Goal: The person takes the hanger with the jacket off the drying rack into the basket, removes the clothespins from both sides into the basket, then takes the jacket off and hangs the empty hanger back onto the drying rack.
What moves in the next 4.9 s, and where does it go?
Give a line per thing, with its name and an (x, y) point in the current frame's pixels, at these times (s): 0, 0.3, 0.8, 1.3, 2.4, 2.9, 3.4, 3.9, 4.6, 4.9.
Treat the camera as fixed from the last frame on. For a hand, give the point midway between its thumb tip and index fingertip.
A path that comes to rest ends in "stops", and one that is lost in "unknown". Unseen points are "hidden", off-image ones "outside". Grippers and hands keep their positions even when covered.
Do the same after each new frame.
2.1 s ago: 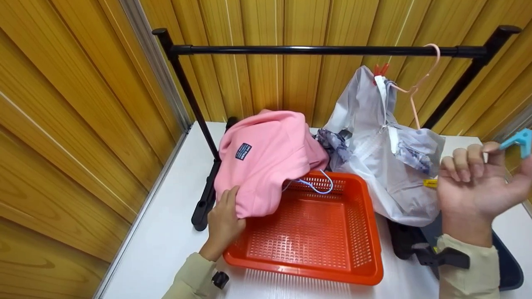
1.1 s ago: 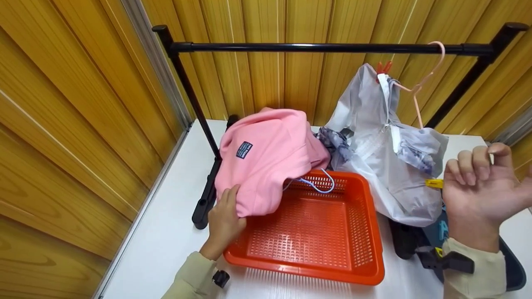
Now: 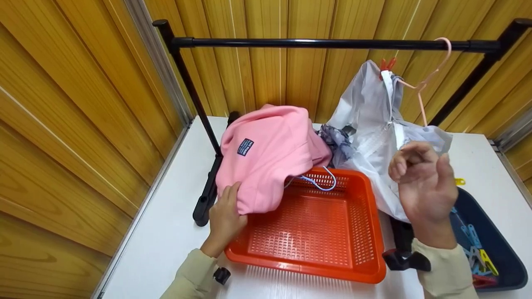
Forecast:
light blue wire hanger: (304, 178) (304, 178) (304, 178) (304, 178) (301, 174) (299, 170) (298, 167) (296, 167) (299, 166) (302, 166)
left hand: (244, 199) (245, 198) (245, 198) (244, 196) (242, 192) (254, 195) (268, 192) (268, 186) (251, 181) (241, 184)
right hand: (427, 155) (403, 155) (371, 157) (334, 165) (314, 177) (317, 176) (316, 175) (313, 174) (316, 173) (318, 173)

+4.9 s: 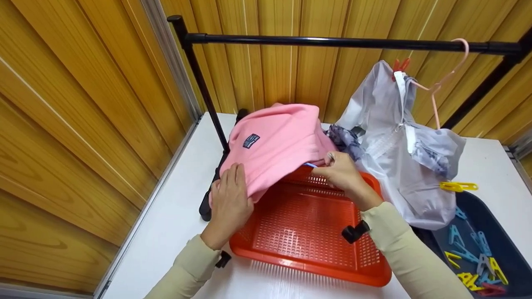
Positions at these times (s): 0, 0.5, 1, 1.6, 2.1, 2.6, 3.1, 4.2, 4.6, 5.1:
light blue wire hanger: (309, 164) (315, 163) (324, 162) (308, 191) (300, 194) (300, 192) (297, 188) (284, 171) (272, 172) (272, 173)
left hand: (248, 181) (243, 183) (245, 187) (252, 196) (260, 199) (271, 220) (265, 204) (248, 206) (236, 214) (240, 214)
right hand: (325, 172) (329, 170) (335, 167) (344, 169) (343, 179) (342, 178) (335, 181) (310, 155) (314, 155) (318, 159)

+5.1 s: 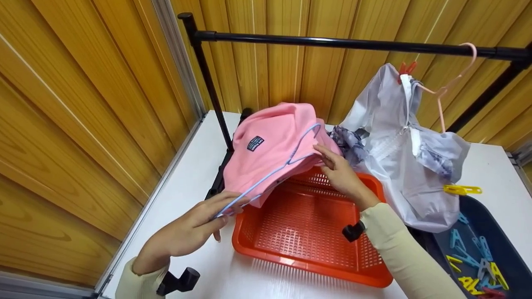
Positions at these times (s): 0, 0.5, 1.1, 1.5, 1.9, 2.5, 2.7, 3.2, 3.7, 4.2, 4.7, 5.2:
light blue wire hanger: (277, 171) (273, 173) (269, 149) (268, 131) (268, 113) (264, 97) (262, 93) (266, 93) (269, 98) (267, 97) (270, 94) (273, 96)
left hand: (244, 210) (236, 209) (233, 192) (240, 176) (243, 158) (245, 138) (247, 133) (253, 128) (256, 136) (254, 141) (250, 144) (254, 155)
right hand: (322, 159) (324, 159) (328, 163) (326, 163) (325, 164) (326, 165) (325, 165) (326, 167) (328, 167) (341, 163) (356, 174) (367, 188)

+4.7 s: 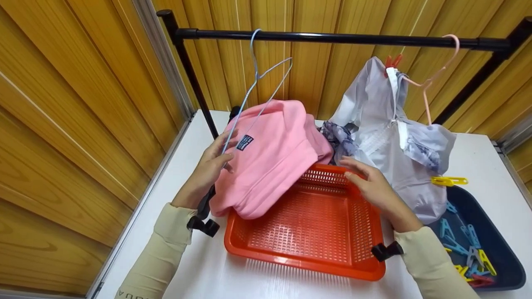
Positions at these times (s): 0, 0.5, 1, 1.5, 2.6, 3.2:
pink jacket: (267, 156) (267, 156) (268, 156) (270, 156) (274, 159) (275, 167)
left hand: (239, 144) (243, 154) (247, 167) (247, 178) (263, 180) (296, 203)
right hand: (346, 169) (357, 182) (365, 192) (373, 199) stops

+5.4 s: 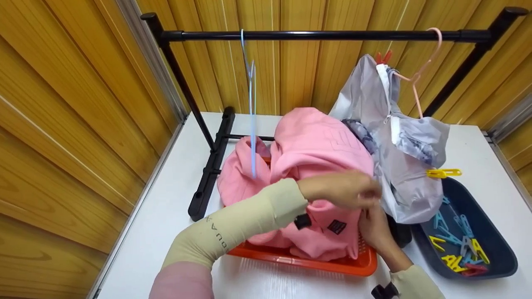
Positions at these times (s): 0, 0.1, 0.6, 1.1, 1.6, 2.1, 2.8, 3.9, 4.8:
pink jacket: (306, 179) (307, 178) (314, 189) (315, 192) (314, 190) (305, 196) (300, 212) stops
left hand: (380, 206) (384, 183) (363, 130) (347, 144) (345, 146) (336, 161) (320, 212) (332, 196) (351, 178)

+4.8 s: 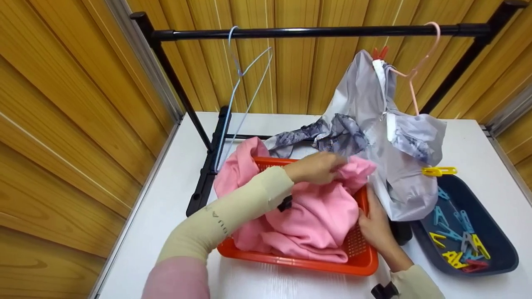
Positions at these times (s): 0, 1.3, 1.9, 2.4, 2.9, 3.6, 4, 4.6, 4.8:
pink jacket: (301, 209) (292, 219) (292, 213) (292, 212) (290, 211) (293, 216) stops
left hand: (347, 175) (354, 202) (269, 147) (256, 147) (265, 145) (298, 196) (299, 183) (302, 197) (304, 191)

